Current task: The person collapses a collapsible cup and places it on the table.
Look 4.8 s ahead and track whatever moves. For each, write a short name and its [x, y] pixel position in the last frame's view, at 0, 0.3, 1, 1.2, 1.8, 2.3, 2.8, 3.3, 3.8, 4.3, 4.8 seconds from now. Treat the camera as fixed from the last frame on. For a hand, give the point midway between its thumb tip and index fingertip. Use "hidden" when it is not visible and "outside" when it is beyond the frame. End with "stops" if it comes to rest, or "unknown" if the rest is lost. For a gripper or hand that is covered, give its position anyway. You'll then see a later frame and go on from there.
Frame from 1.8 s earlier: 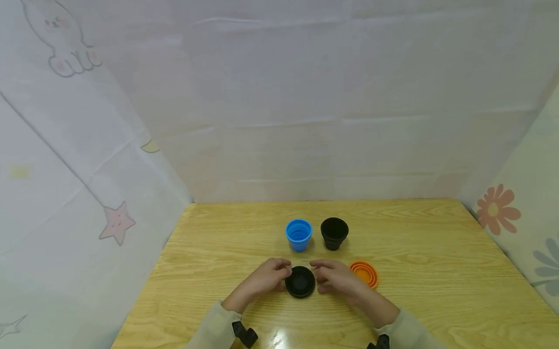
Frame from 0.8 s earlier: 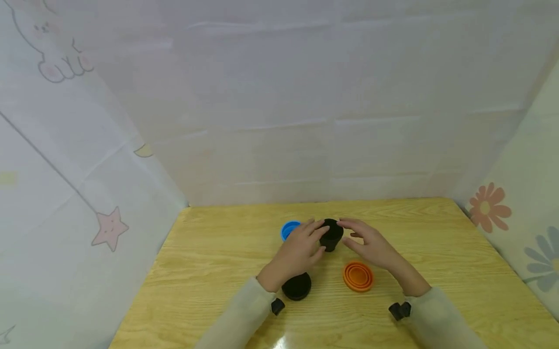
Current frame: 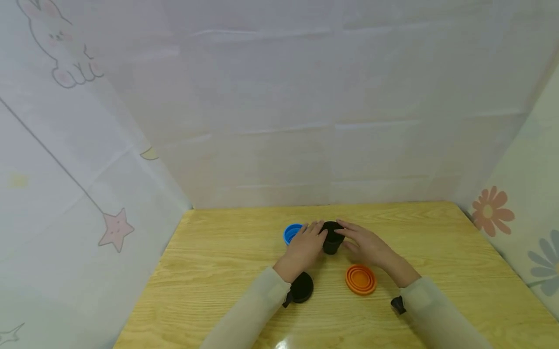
black collapsible cup: [332, 238] [332, 238] [337, 243] [333, 248] [326, 263] [319, 270] [321, 273] [322, 270] [319, 264] [319, 258] [320, 267]
left hand: [316, 240] [316, 240] [323, 233] [320, 236] [315, 249] [311, 258] [310, 260] [308, 257] [305, 249] [304, 247] [309, 252]
right hand: [332, 239] [333, 239] [336, 230] [334, 235] [326, 250] [319, 257] [317, 260] [317, 256] [319, 252] [321, 251] [319, 258]

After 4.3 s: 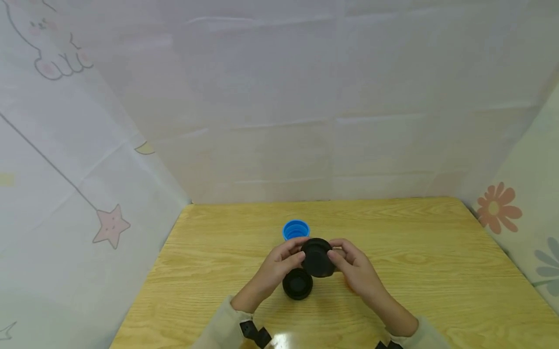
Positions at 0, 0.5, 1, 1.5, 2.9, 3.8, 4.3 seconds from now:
black collapsible cup: [318, 258] [319, 267] [322, 265] [321, 266] [322, 273] [325, 270] [322, 266]
left hand: [302, 246] [308, 252] [307, 252] [307, 254] stops
right hand: [320, 250] [318, 258] [321, 254] [319, 254] [317, 268] [319, 266] [318, 260]

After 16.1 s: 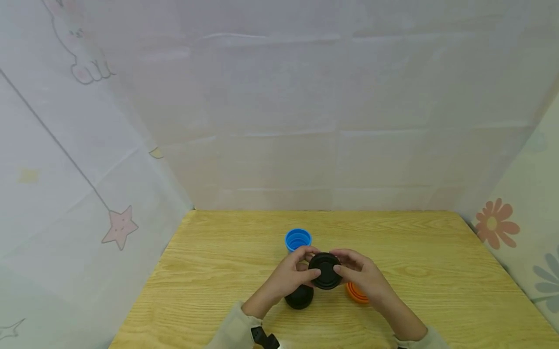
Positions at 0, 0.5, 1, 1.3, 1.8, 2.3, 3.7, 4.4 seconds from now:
black collapsible cup: [325, 270] [324, 264] [328, 269] [330, 271] [334, 267] [337, 266] [346, 254] [351, 252]
left hand: [314, 262] [313, 262] [316, 274] [317, 276] [313, 255] [318, 256] [328, 248] [333, 245]
right hand: [325, 259] [329, 256] [328, 259] [329, 261] [334, 257] [338, 254] [348, 245] [351, 242]

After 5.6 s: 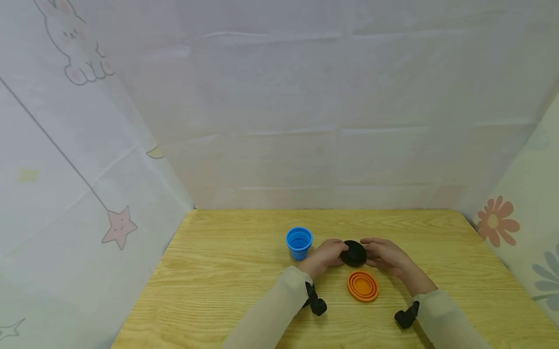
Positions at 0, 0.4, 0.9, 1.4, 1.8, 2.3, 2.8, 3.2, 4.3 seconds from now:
blue collapsible cup: [299, 243] [299, 243] [299, 243] [299, 243] [299, 243] [299, 243] [299, 243] [299, 245] [306, 253]
left hand: [339, 245] [338, 244] [331, 234] [308, 231] [295, 242] [285, 247] [284, 248] [285, 247] [294, 241]
right hand: [356, 244] [358, 242] [353, 234] [337, 234] [326, 236] [311, 241] [302, 246] [300, 250] [308, 240]

